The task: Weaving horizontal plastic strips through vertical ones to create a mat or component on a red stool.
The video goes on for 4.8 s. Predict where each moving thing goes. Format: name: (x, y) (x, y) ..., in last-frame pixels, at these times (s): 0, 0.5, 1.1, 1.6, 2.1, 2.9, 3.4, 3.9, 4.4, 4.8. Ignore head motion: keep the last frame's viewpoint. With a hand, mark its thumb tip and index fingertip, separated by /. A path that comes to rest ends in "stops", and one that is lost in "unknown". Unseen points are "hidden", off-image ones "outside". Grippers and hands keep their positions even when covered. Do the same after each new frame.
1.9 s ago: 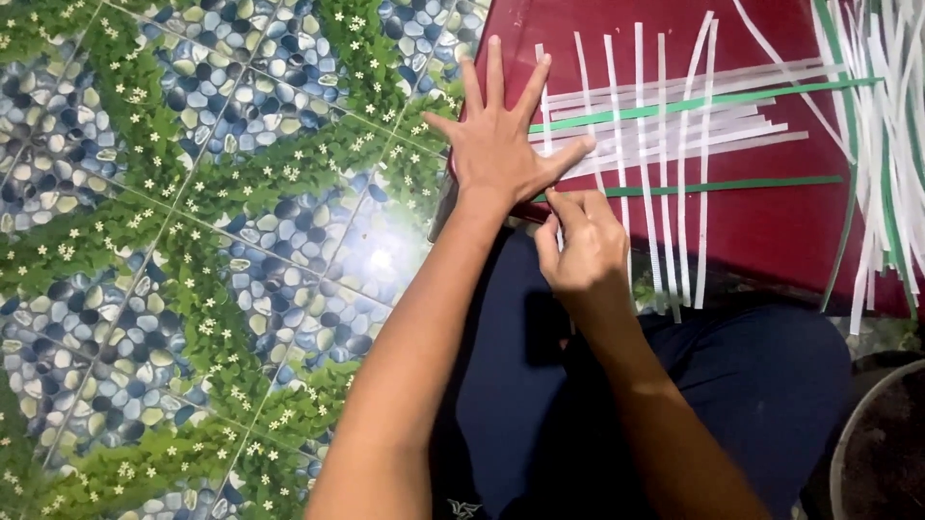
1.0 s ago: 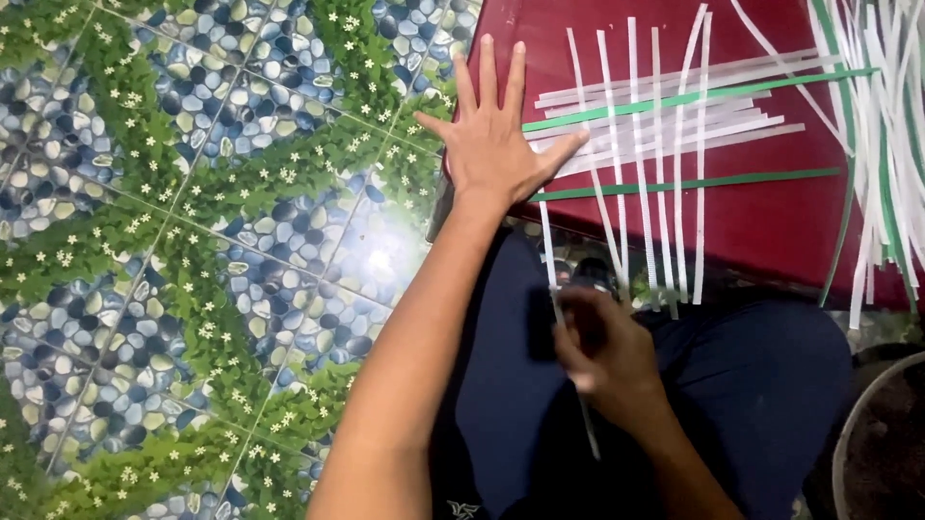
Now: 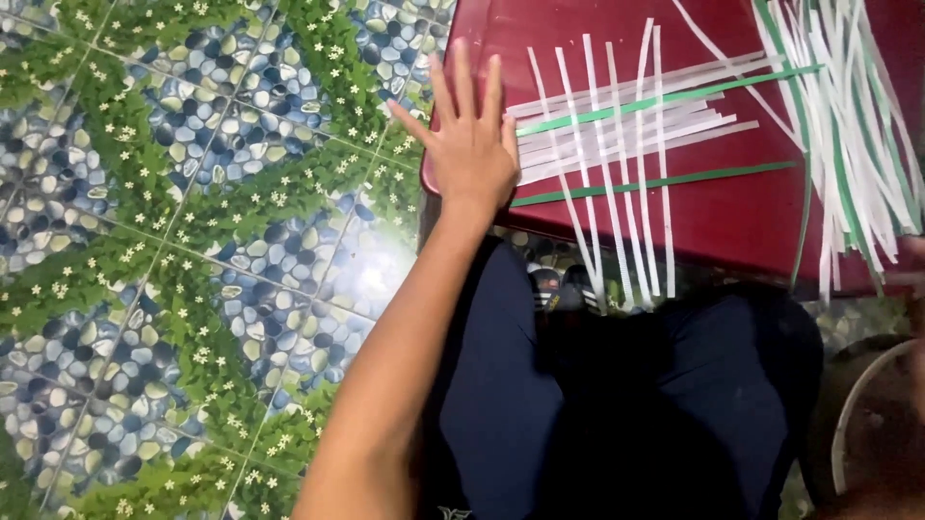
white plastic strip: (606, 262) (601, 126) (589, 110) (591, 108) (604, 104) (615, 128) (657, 113) (637, 126) (636, 99) (670, 143)
left hand: (516, 114)/(499, 52) (531, 119)/(516, 60) (534, 128)/(525, 76) (538, 126)/(530, 73) (551, 132)/(539, 84) (551, 131)/(544, 83) stops
right hand: (912, 258)/(881, 232) (582, 138)/(578, 134) (557, 136)/(581, 130) (559, 129)/(584, 120) (582, 96)/(585, 106) (587, 125)/(586, 131) (623, 116)/(622, 129) (616, 128)/(611, 135) (604, 109)/(601, 100) (624, 183)/(619, 130)

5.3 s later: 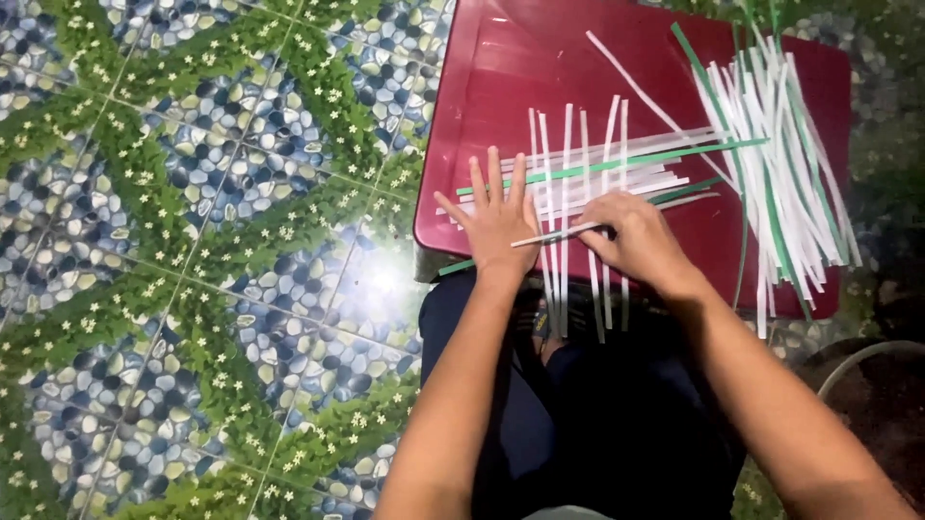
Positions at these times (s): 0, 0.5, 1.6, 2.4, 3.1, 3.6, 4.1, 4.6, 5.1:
white plastic strip: (607, 221) (590, 214) (610, 182) (612, 180) (706, 149) (620, 174) (614, 175) (597, 167) (616, 161)
right hand: (581, 235)/(579, 226) (573, 221)/(578, 214) (590, 196)/(603, 156) (590, 196)/(601, 160) (672, 151)/(676, 133) (601, 209)/(604, 155) (597, 208)/(598, 153) (561, 220)/(566, 156) (578, 211)/(588, 150)

